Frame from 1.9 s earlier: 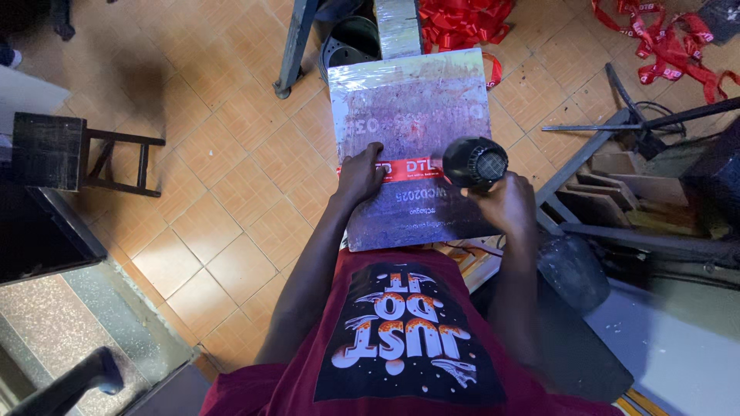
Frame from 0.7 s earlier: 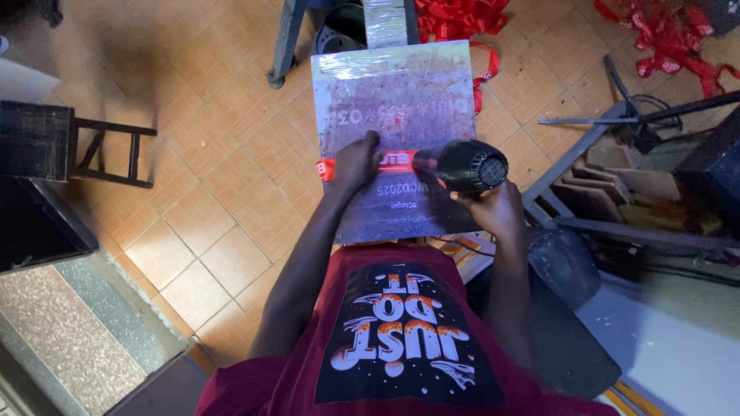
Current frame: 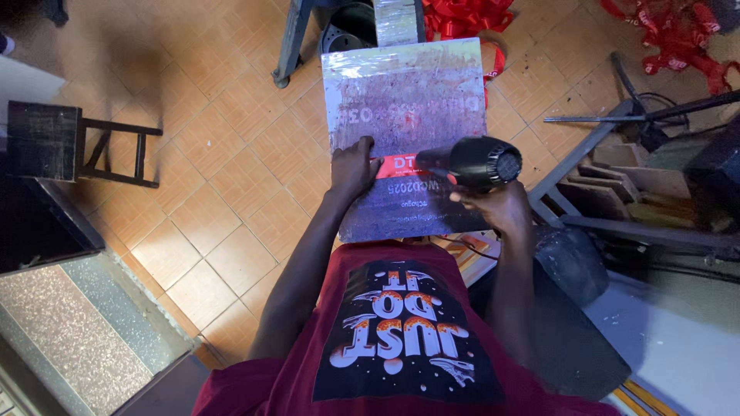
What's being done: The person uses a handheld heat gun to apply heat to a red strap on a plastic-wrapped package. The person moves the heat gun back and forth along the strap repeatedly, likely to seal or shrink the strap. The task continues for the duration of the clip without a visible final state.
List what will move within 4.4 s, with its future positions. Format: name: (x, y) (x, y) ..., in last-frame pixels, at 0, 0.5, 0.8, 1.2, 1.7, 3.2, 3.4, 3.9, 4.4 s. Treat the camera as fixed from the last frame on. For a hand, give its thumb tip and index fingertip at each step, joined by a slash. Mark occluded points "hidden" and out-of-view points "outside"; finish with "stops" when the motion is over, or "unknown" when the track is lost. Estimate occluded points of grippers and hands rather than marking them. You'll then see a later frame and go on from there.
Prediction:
black heat gun (hair dryer): (476, 164) (438, 164) (454, 165) (455, 160) (446, 163) (454, 175) (434, 172) (454, 162) (452, 167)
red printed strap: (404, 165) (388, 167) (407, 164) (404, 165) (397, 165) (405, 164) (391, 165) (404, 166) (402, 164)
left hand: (378, 160)/(371, 142) (378, 163)/(373, 142) (378, 163)/(373, 142) (376, 160)/(372, 144) (373, 158)/(372, 144) (374, 159)/(372, 144) (374, 159)/(373, 144) (376, 166)/(373, 147) (387, 160)/(389, 146)
right hand: (447, 196)/(459, 190) (432, 189)/(453, 179) (459, 190)/(478, 183) (448, 185)/(476, 182) (445, 189)/(467, 185) (455, 200)/(478, 193) (436, 198)/(456, 186) (455, 190)/(474, 183) (452, 192)/(472, 186)

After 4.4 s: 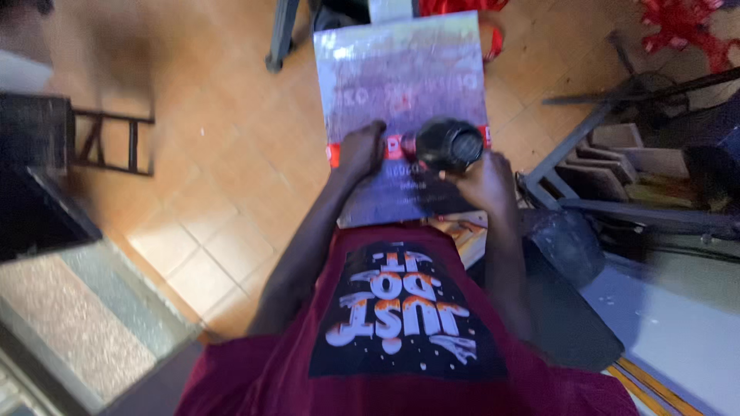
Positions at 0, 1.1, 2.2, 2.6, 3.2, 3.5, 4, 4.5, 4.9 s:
black heat gun (hair dryer): (446, 146) (461, 145) (444, 140) (461, 150) (433, 156) (464, 148) (438, 138) (459, 147) (457, 150)
left hand: (381, 141)/(382, 127) (371, 142)/(364, 123) (372, 141)/(365, 123) (371, 140)/(365, 123) (372, 141)/(365, 122) (372, 140)/(365, 122) (373, 141)/(365, 123) (382, 147)/(377, 125) (382, 132)/(381, 116)
right hand: (446, 171)/(467, 166) (457, 171)/(484, 170) (445, 166)/(463, 162) (460, 178)/(480, 175) (433, 183)/(455, 175) (460, 177)/(481, 175) (436, 168)/(453, 160) (455, 175)/(479, 175) (451, 176)/(474, 174)

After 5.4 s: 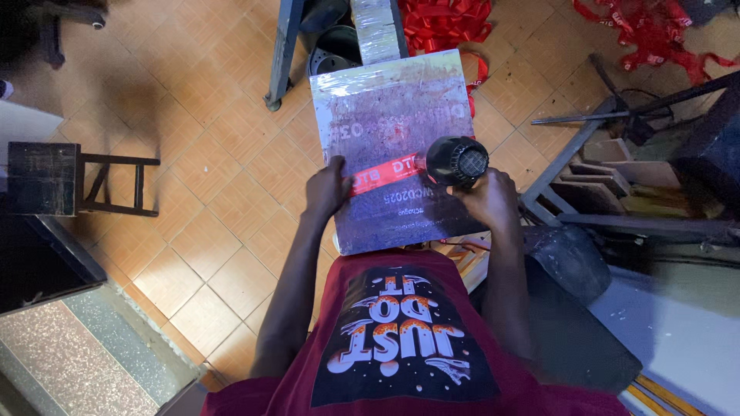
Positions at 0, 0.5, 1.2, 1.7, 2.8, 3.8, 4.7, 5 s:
black heat gun (hair dryer): (456, 163) (439, 163) (415, 163) (414, 164) (435, 170) (422, 164) (434, 163) (409, 159)
red printed strap: (397, 170) (395, 167) (376, 171) (373, 171) (393, 168) (380, 169) (389, 169) (371, 171)
left hand: (350, 179)/(342, 162) (358, 173)/(360, 159) (359, 170)/(356, 157) (358, 170)/(356, 156) (357, 171)/(356, 158) (353, 170)/(352, 158) (353, 173)/(352, 158) (361, 172)/(359, 155)
right hand: (449, 188)/(473, 185) (436, 190)/(456, 185) (422, 189)/(436, 178) (420, 192)/(436, 179) (438, 191)/(459, 184) (429, 187)/(441, 182) (429, 188)/(455, 182) (412, 182)/(429, 171)

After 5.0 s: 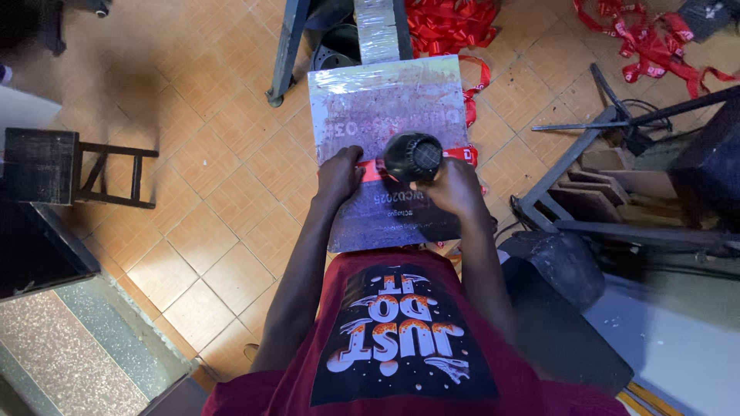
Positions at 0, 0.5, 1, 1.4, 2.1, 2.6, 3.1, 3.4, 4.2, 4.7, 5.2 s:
black heat gun (hair dryer): (412, 158) (447, 162) (451, 157) (433, 155) (440, 161) (424, 164) (439, 167) (416, 171) (431, 160) (438, 168) (430, 173)
red printed strap: (372, 170) (389, 170) (395, 168) (389, 170) (391, 168) (384, 169) (392, 168) (376, 169) (388, 170) stops
left hand: (362, 170)/(361, 153) (340, 171)/(340, 156) (361, 169)/(356, 150) stops
right hand: (414, 182)/(431, 172) (443, 187)/(461, 187) (447, 184)/(464, 190) (429, 179)/(451, 178) (438, 188)/(458, 185) (426, 187)/(444, 182) (445, 195)/(459, 189) (422, 198)/(436, 191) (431, 184)/(450, 179) (438, 193)/(457, 187) (434, 194)/(450, 189)

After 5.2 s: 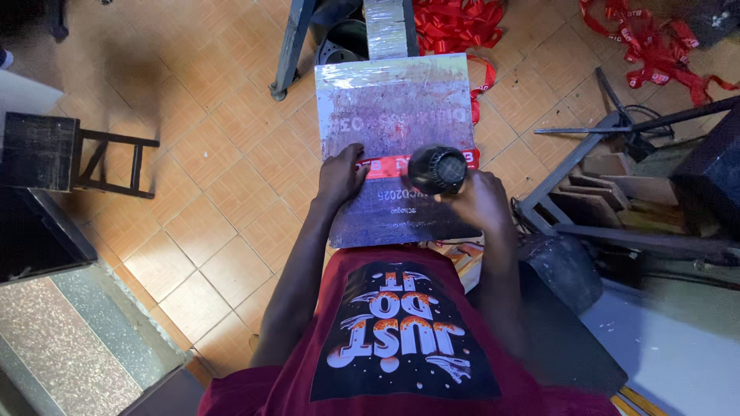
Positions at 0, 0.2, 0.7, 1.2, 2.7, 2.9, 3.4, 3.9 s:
black heat gun (hair dryer): (436, 171) (458, 166) (464, 163) (435, 166) (450, 177) (439, 179) (441, 165) (444, 175)
left hand: (367, 167)/(362, 147) (372, 168)/(370, 148) (372, 170)/(367, 164) (369, 171)/(360, 163) stops
right hand: (439, 193)/(455, 188) (456, 190)/(476, 189) (458, 191)/(478, 190) (434, 189)/(453, 188) (448, 205)/(468, 201) (437, 203)/(457, 196) (441, 189)/(458, 187) (438, 199)/(458, 196)

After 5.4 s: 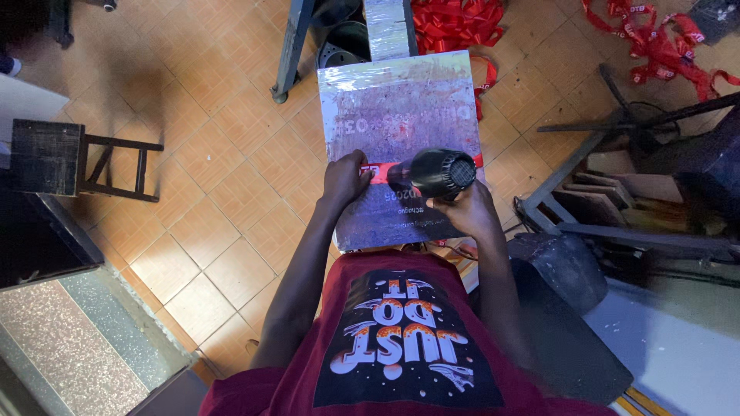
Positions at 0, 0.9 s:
red printed strap: (380, 173) (417, 158)
left hand: (370, 174)/(363, 166) (371, 154)/(369, 158)
right hand: (432, 204)/(441, 179) (421, 209)/(440, 213)

